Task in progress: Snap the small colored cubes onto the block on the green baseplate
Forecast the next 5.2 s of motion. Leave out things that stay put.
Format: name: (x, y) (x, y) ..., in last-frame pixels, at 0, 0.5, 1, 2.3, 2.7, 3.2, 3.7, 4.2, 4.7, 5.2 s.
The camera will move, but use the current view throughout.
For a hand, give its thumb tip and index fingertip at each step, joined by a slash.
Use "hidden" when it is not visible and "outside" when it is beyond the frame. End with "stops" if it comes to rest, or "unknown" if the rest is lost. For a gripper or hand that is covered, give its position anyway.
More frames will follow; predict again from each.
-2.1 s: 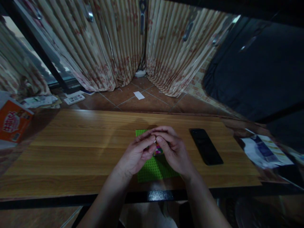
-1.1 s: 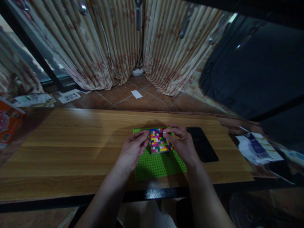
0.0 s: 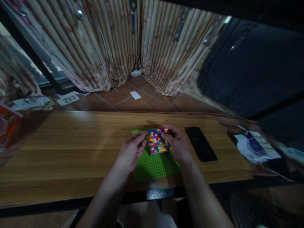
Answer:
light pink brick: hidden (134, 141) (140, 144) hidden hidden hidden (133, 142) (138, 139) (146, 134) (145, 134)
small red cube: hidden (136, 146) (140, 149) (134, 151) (134, 150) (135, 151) (136, 147) (141, 143) (149, 135) (154, 133)
small green cube: hidden (137, 134) (142, 137) (159, 133) hidden hidden hidden hidden hidden hidden
left hand: (145, 134)/(148, 134) (126, 125)/(142, 124) (133, 124)/(151, 127) (142, 134)/(144, 135) (142, 135)/(144, 134) (136, 132)/(141, 132) (125, 126)/(138, 126) (129, 125)/(140, 126) (148, 134)/(146, 136) (147, 133)/(146, 134)
right hand: (160, 134)/(163, 128) (158, 135)/(155, 132) (144, 140)/(141, 134) (160, 135)/(160, 132) (160, 134)/(162, 128) (164, 134)/(166, 125) (140, 147)/(138, 143) (145, 143)/(138, 140) (148, 138)/(146, 134) (155, 135)/(154, 129)

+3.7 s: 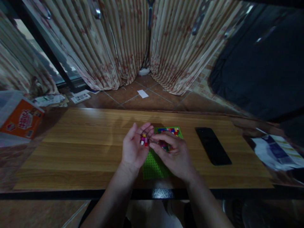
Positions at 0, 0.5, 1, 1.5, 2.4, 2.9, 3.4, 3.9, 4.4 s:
light pink brick: (143, 139) (149, 137) (157, 132) (156, 132) (153, 133) (153, 133) (154, 133) stops
small red cube: (146, 144) (151, 141) (160, 133) (166, 131) (178, 130) (167, 133) hidden hidden hidden
left hand: (136, 123)/(149, 124) (140, 122)/(151, 124) (160, 133)/(157, 134) (158, 131)/(157, 133) (155, 131)/(153, 133) (155, 131)/(154, 133) (156, 132)/(155, 134) stops
right hand: (151, 145)/(149, 141) (155, 141)/(148, 138) (159, 137)/(157, 133) (166, 133)/(165, 127) (181, 129)/(178, 130) (168, 134)/(167, 134) (167, 132)/(169, 127) (169, 132)/(170, 127) (170, 133)/(168, 128)

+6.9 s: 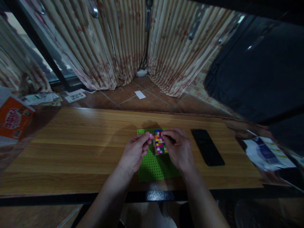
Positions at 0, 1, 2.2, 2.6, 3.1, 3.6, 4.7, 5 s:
light pink brick: (151, 136) (152, 136) (153, 137) (154, 137) (155, 138) (155, 137) (156, 136) (164, 133)
left hand: (153, 133)/(153, 138) (153, 134)/(154, 139) (154, 134)/(155, 139) (155, 135)/(156, 140) (156, 136)/(156, 141) (156, 136)/(156, 141) (158, 138)/(156, 142) (141, 133)/(144, 134)
right hand: (164, 135)/(160, 135) (165, 132)/(164, 129) (167, 134)/(166, 128) (166, 134)/(164, 129) (165, 133)/(164, 129) (164, 136)/(161, 130) (158, 139)/(154, 138) (165, 134)/(164, 133)

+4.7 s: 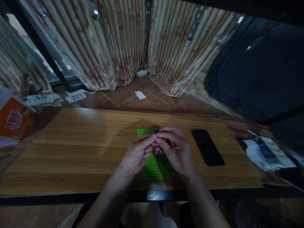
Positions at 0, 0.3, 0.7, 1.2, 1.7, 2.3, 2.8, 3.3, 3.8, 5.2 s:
light pink brick: (156, 136) (164, 133) (159, 134) (161, 135) (161, 135) (161, 135) (161, 135) hidden hidden hidden
magenta brick: hidden hidden (140, 136) (144, 138) (146, 138) (147, 137) (147, 136) (152, 136) (155, 135) (159, 136)
left hand: (158, 137)/(156, 142) (141, 134)/(144, 134) (139, 135)/(141, 130) (140, 134)/(145, 129) (147, 138)/(148, 130) (147, 135)/(150, 131) (150, 129)/(153, 136) (154, 136)/(155, 134) (155, 134)/(156, 136) (156, 139)/(160, 135)
right hand: (158, 139)/(154, 138) (165, 134)/(164, 133) (161, 135)/(160, 134) (165, 133)/(165, 131) (162, 131)/(162, 129) (162, 131)/(161, 129) (170, 129)/(166, 128) (157, 137)/(154, 134) (160, 135)/(156, 135) (162, 133)/(161, 133)

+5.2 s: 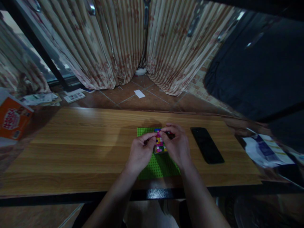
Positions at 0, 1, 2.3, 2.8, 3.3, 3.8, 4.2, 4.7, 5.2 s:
small white cube: hidden (141, 143) hidden hidden hidden hidden hidden (149, 140) (153, 139)
small yellow cube: hidden (142, 140) (155, 133) stops
left hand: (156, 138)/(160, 134) (135, 125)/(145, 127) (153, 134)/(154, 137) (153, 137)/(157, 133) (154, 138)/(157, 134) (153, 140)/(158, 134) (152, 136)/(154, 132) (134, 123)/(152, 122) (136, 124)/(152, 123)
right hand: (161, 132)/(160, 132) (159, 133)/(156, 132) (158, 134)/(154, 133) (158, 134)/(155, 135) (160, 132)/(157, 130) (159, 131)/(157, 130) (166, 129)/(163, 125) (152, 140)/(148, 140) (155, 139)/(152, 142)

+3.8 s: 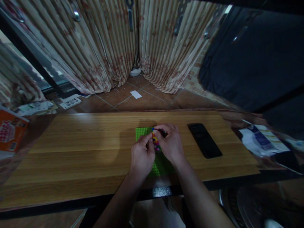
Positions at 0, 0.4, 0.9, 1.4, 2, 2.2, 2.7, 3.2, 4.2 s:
small white cube: hidden hidden (146, 140) (150, 139) (171, 130) (165, 131) (161, 135) stops
left hand: (151, 140)/(155, 134) (150, 136)/(151, 132) (129, 125)/(148, 123) (132, 126)/(147, 124) (156, 136)/(154, 133) stops
right hand: (156, 131)/(154, 130) (162, 128)/(159, 124) (149, 140)/(145, 140) (152, 139)/(149, 142) (172, 131)/(169, 132) (168, 133)/(163, 135) (163, 134)/(161, 137) (170, 130)/(167, 129) (162, 129)/(162, 124)

